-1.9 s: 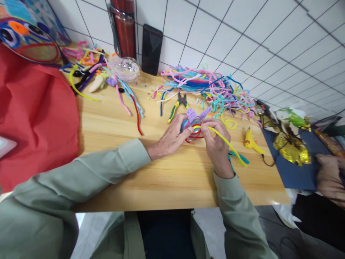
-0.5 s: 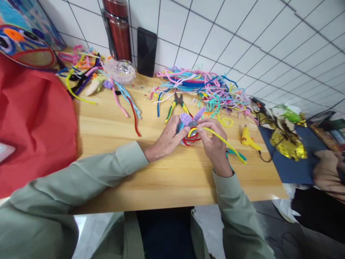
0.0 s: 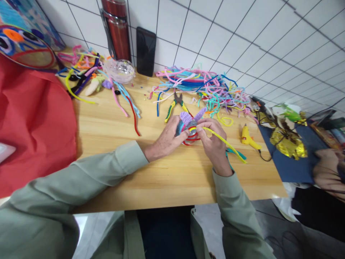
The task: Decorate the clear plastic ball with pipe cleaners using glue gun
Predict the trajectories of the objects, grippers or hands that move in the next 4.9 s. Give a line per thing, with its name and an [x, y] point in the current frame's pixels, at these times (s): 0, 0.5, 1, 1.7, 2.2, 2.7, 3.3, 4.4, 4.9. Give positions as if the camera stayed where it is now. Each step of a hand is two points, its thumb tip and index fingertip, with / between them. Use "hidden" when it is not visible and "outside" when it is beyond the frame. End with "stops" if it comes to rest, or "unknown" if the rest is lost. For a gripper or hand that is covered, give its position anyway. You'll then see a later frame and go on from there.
yellow pipe cleaner: [221, 137] [222, 136] [224, 140] [222, 143] [223, 141] [226, 142] [226, 143] [216, 156] [211, 158]
left hand: [188, 131]/[185, 126] [184, 126]/[186, 124] [192, 116]/[189, 123] [195, 141]/[194, 128] [197, 142]/[192, 127] [198, 138]/[194, 128] [199, 141]/[192, 131] [194, 138]/[192, 131] [195, 137]/[196, 130]
right hand: [197, 126]/[197, 130] [198, 128]/[198, 131] [196, 133]/[195, 135] [194, 134]/[193, 135] [197, 135]/[197, 136] [198, 136]/[198, 138] [197, 137]/[196, 139] [198, 141]/[195, 139] [196, 143]/[192, 140]

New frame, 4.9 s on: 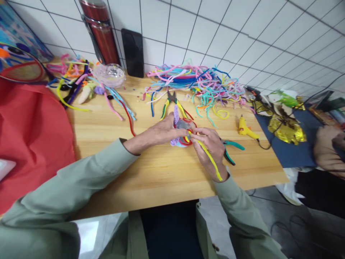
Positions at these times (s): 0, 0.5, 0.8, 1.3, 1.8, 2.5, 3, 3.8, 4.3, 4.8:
yellow pipe cleaner: [208, 152] [206, 153] [206, 152] [205, 153] [202, 153] [197, 150] [195, 147] [197, 148] stops
left hand: [190, 134]/[191, 126] [191, 134]/[190, 126] [193, 130]/[190, 126] [194, 134]/[193, 130] [192, 133]/[191, 131] [192, 130]/[190, 128] [195, 128]/[192, 127] [187, 116]/[182, 126] [184, 130]/[182, 109] [183, 139]/[186, 119]
right hand: [192, 139]/[188, 136] [193, 138]/[188, 135] [193, 138]/[188, 136] [192, 138]/[187, 135] [194, 140]/[188, 136] [189, 141]/[188, 132] [183, 144]/[189, 131] [186, 144]/[190, 131] [184, 146]/[185, 135] [183, 146]/[184, 136]

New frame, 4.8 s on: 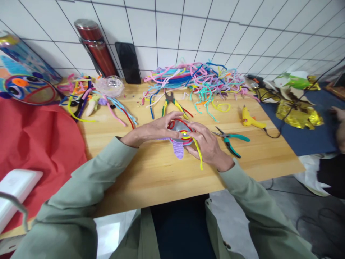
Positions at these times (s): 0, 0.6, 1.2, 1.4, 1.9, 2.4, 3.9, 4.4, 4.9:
left hand: [182, 137]/[185, 117] [185, 139]/[187, 122] [185, 139]/[187, 123] [185, 138]/[187, 124] [183, 137]/[184, 124] [185, 137]/[186, 123] [184, 132]/[188, 124] [187, 137]/[188, 127] [186, 135]/[189, 130]
right hand: [185, 144]/[183, 134] [191, 138]/[186, 136] stops

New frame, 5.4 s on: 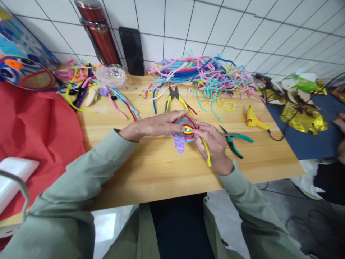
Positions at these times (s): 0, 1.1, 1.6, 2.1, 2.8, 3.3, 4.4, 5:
clear plastic ball decorated with pipe cleaners: [185, 127] [185, 128] [188, 129] [191, 126] [191, 124] [191, 124] [189, 116] [187, 113]
yellow pipe cleaner: [204, 142] [216, 133] [212, 136] [218, 138] [215, 140] [215, 141] [207, 138] [206, 132]
left hand: [190, 133]/[194, 127] [191, 132]/[193, 122] [188, 121]/[187, 116] [194, 138]/[182, 140] [199, 130]/[194, 117] [198, 130]/[195, 117] [195, 133]/[189, 108] [194, 127]/[184, 103]
right hand: [196, 134]/[188, 132] [193, 126]/[195, 120] [189, 132]/[190, 121] [196, 131]/[200, 120] [194, 131]/[200, 121] [195, 131]/[201, 121] [245, 130]/[244, 123] [255, 119]/[253, 116]

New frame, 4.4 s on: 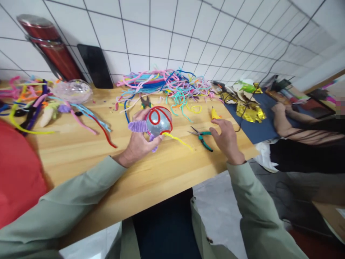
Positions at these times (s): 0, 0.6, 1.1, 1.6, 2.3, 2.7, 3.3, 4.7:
clear plastic ball decorated with pipe cleaners: [158, 122] [157, 120] [153, 115] [155, 116] [157, 121] [157, 122] hidden [158, 123]
yellow pipe cleaner: [177, 139] [176, 134] [175, 127] [175, 132] [177, 135] [177, 134] hidden [181, 131]
yellow hot glue gun: [216, 116] [216, 114] [192, 129] [187, 131] [185, 129] [185, 128] [186, 126] [188, 125]
left hand: [167, 136]/[157, 115] [165, 131]/[153, 111] [159, 123]/[151, 110] [160, 126]/[154, 112] [162, 124]/[157, 112] [162, 123]/[161, 120] unknown
right hand: [210, 127]/[209, 121] [218, 117]/[216, 115] [186, 132]/[184, 127] [184, 134]/[180, 131] [181, 133]/[179, 133] [181, 131]/[180, 131] [181, 131]/[182, 134] [181, 133]/[186, 133]

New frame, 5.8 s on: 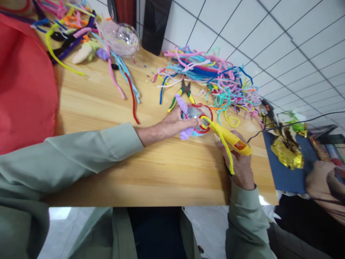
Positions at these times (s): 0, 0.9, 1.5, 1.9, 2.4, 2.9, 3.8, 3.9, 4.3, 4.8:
yellow pipe cleaner: [224, 142] [225, 142] [225, 142] [224, 142] [224, 143] [225, 136] [215, 136] [216, 136] [208, 134] [212, 137]
yellow hot glue gun: [232, 139] [233, 140] [233, 140] [233, 139] [232, 139] [252, 140] [258, 143] stops
left hand: [209, 124]/[203, 115] [207, 124]/[201, 115] [206, 124]/[203, 115] [206, 124]/[203, 114] [205, 123]/[202, 114] [204, 123]/[201, 113] [204, 129]/[199, 113] [205, 131]/[199, 113] [204, 130]/[199, 112] [201, 131]/[197, 110]
right hand: [216, 142]/[222, 147] [218, 142]/[223, 148] [217, 142]/[222, 148] [215, 142]/[222, 147] [216, 143]/[222, 146] [233, 142]/[234, 140] [226, 146]/[230, 132] [211, 141]/[211, 128] [209, 135]/[200, 127] [208, 135]/[201, 127]

